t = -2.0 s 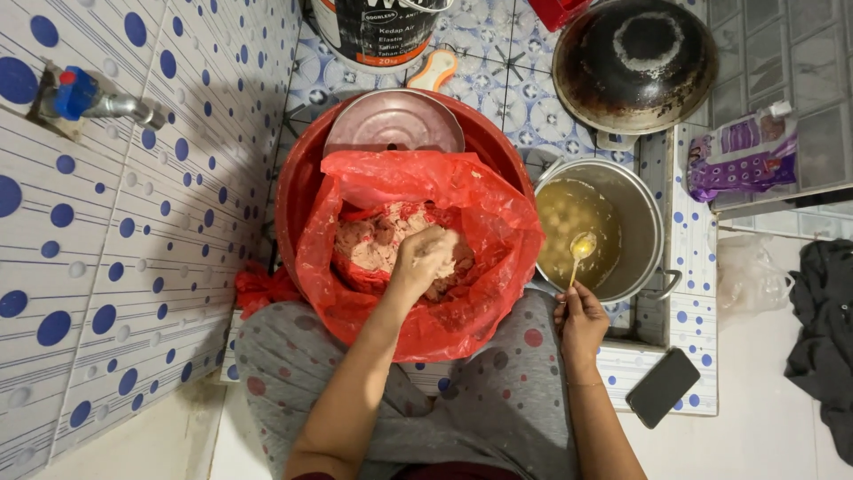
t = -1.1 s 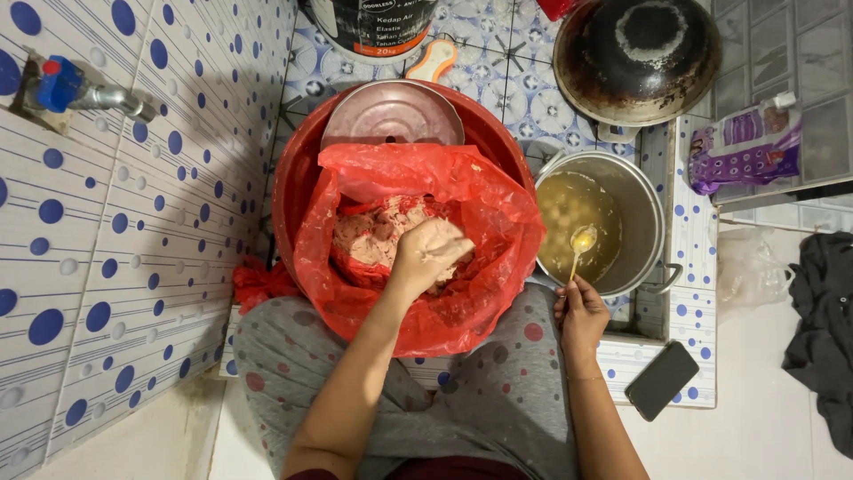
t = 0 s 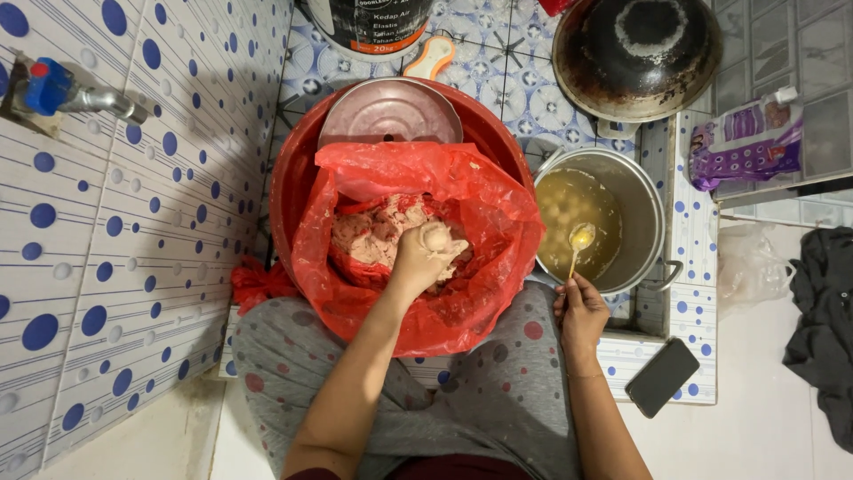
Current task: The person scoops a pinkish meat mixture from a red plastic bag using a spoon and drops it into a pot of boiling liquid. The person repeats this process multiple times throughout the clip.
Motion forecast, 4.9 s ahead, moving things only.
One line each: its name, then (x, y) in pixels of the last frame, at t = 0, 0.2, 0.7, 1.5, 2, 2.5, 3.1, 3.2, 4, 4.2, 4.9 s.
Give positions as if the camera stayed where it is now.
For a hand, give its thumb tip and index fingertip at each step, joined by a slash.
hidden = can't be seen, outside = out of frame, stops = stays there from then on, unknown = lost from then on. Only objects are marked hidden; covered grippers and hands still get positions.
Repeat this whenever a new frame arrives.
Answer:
gold spoon: (580, 245) (581, 244) (506, 227) (461, 236) (513, 244) (562, 219) (581, 257) (583, 254) stops
pinkish meat mixture: (404, 237) (403, 236) (403, 237) (399, 237) (403, 235) (404, 233) (403, 236) (401, 233) (424, 245) (434, 251) (445, 263)
left hand: (462, 250)/(454, 244) (466, 246)/(449, 249) (469, 251)/(460, 232) (453, 241)/(454, 247) (450, 240)/(444, 240) (451, 245)/(438, 241) (427, 258)/(429, 240) (424, 266)/(428, 252) (420, 221)/(426, 216) (425, 226)/(425, 232) (456, 238)/(459, 251)
right hand: (571, 281)/(570, 273) (575, 282)/(573, 274) (529, 271)/(523, 257) (502, 284)/(489, 260) (543, 280)/(533, 271) (578, 241)/(573, 234) (580, 294)/(576, 285) (580, 289)/(576, 280) stops

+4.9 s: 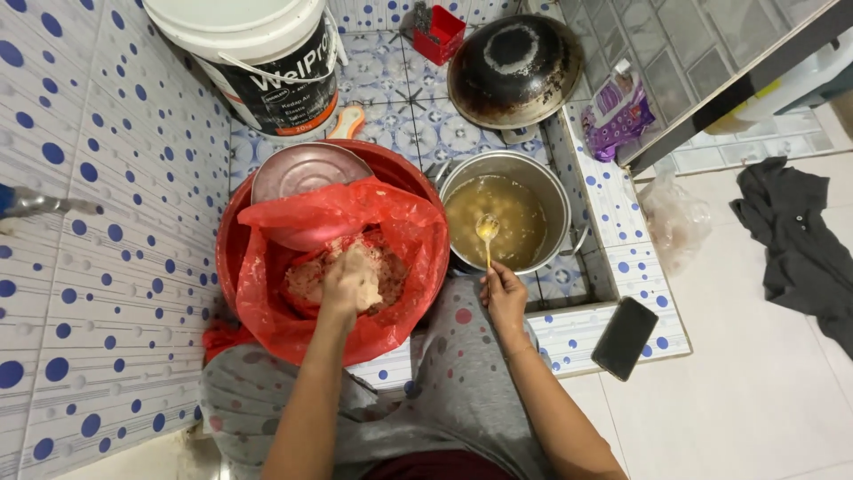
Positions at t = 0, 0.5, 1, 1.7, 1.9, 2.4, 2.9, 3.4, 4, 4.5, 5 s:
gold spoon: (486, 237) (485, 239) (486, 236) (486, 235) (485, 235) (485, 234) (491, 231) (451, 207) (372, 232) (354, 239) (387, 261)
pinkish meat mixture: (350, 273) (344, 282) (326, 279) (319, 271) (323, 271) (318, 271) (327, 267) (324, 264) (322, 267) (324, 265) (333, 261)
left hand: (352, 250)/(362, 262) (387, 276)/(372, 278) (377, 261)/(370, 250) (367, 252)/(364, 248) (364, 266)/(355, 262) (371, 256)/(364, 245) (346, 253)/(342, 266) (374, 259)/(363, 265) (385, 271)/(374, 255) (374, 262)/(372, 260) (371, 265)/(373, 265)
right hand: (491, 269)/(488, 261) (488, 269)/(486, 262) (488, 266)/(487, 259) (488, 266)/(487, 259) (490, 267)/(489, 259) (489, 265)/(487, 259) (493, 263)/(493, 255) (465, 246)/(462, 235) (428, 272)/(405, 243) (420, 277)/(387, 247) (422, 279)/(409, 275)

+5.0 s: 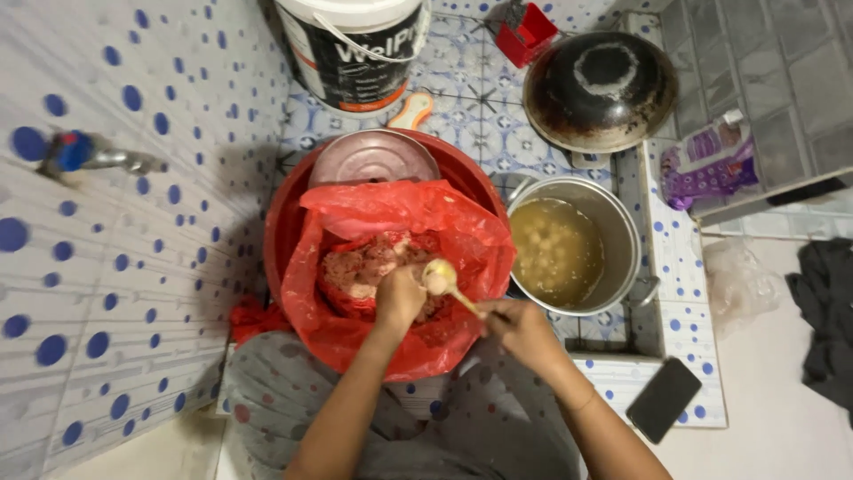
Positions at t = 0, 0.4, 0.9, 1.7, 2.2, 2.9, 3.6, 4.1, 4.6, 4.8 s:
gold spoon: (452, 289) (558, 252) (553, 232) (474, 335) (487, 291) (489, 278) stops
pinkish meat mixture: (382, 268) (395, 266) (401, 271) (405, 282) (402, 276) (394, 267) (375, 269) stops
left hand: (422, 281)/(423, 281) (422, 280)/(420, 287) (440, 279)/(417, 286) (470, 311)/(466, 299) (413, 269)/(404, 265) (421, 254)/(413, 250) (413, 257)/(415, 261) (420, 276)/(412, 269) (426, 276)/(420, 265) (421, 280)/(410, 282)
right hand: (487, 318)/(472, 310) (569, 269)/(567, 266) (567, 266)/(564, 260) (493, 350)/(481, 344) (504, 326)/(500, 316) (499, 313)/(496, 302) stops

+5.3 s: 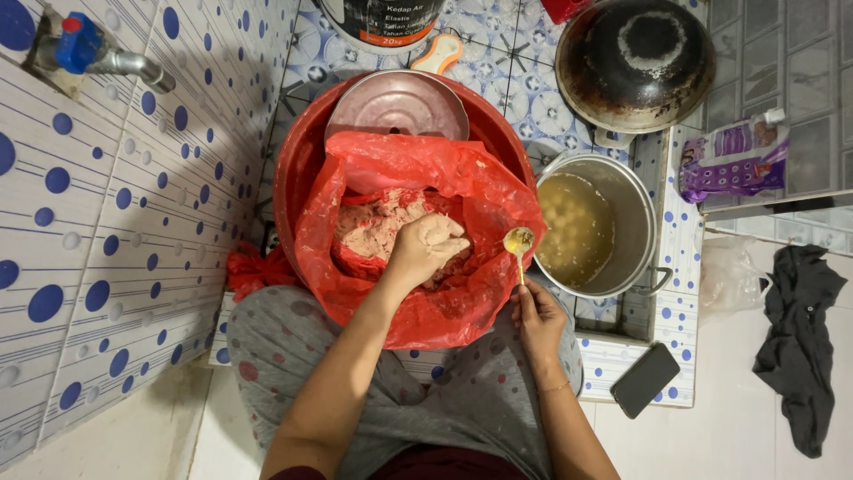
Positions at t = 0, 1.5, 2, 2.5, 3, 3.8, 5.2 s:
gold spoon: (518, 251) (533, 230) (466, 225) (456, 227) (502, 250) (599, 208) (451, 259)
left hand: (465, 248)/(459, 233) (454, 233)/(445, 235) (454, 245)/(446, 234) (456, 232)/(446, 239) (437, 252)/(438, 246) (438, 247)/(432, 251) (426, 201)/(421, 220)
right hand: (525, 288)/(521, 279) (543, 274)/(543, 263) (509, 268)/(495, 250) (495, 279)/(481, 254) (534, 286)/(521, 275) (607, 234)/(604, 226) (473, 299)/(467, 283)

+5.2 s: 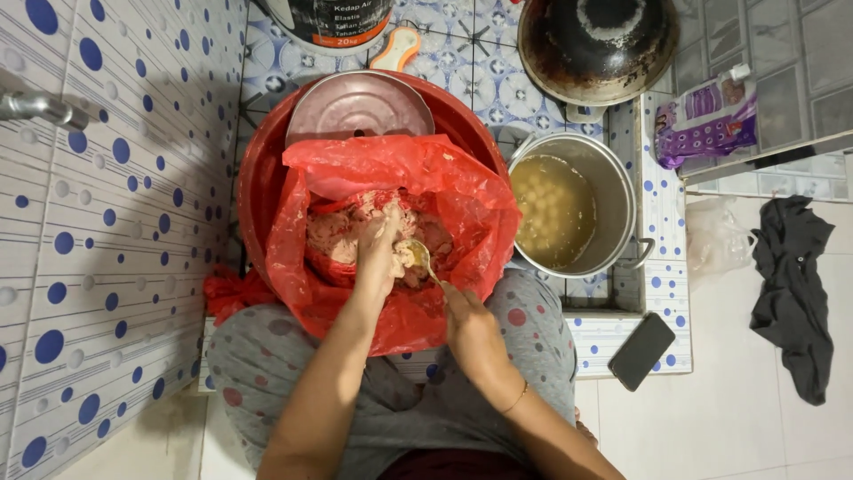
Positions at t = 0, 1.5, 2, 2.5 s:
gold spoon: (424, 263) (507, 241) (553, 253) (542, 254)
pinkish meat mixture: (377, 239) (390, 236) (409, 239) (408, 253)
left hand: (391, 207)/(389, 227) (401, 219)/(395, 226) (429, 244)/(421, 246) (413, 263)/(408, 270)
right hand: (450, 301)/(443, 285) (525, 278)/(521, 264) (554, 288)/(553, 278) (548, 290)/(546, 280)

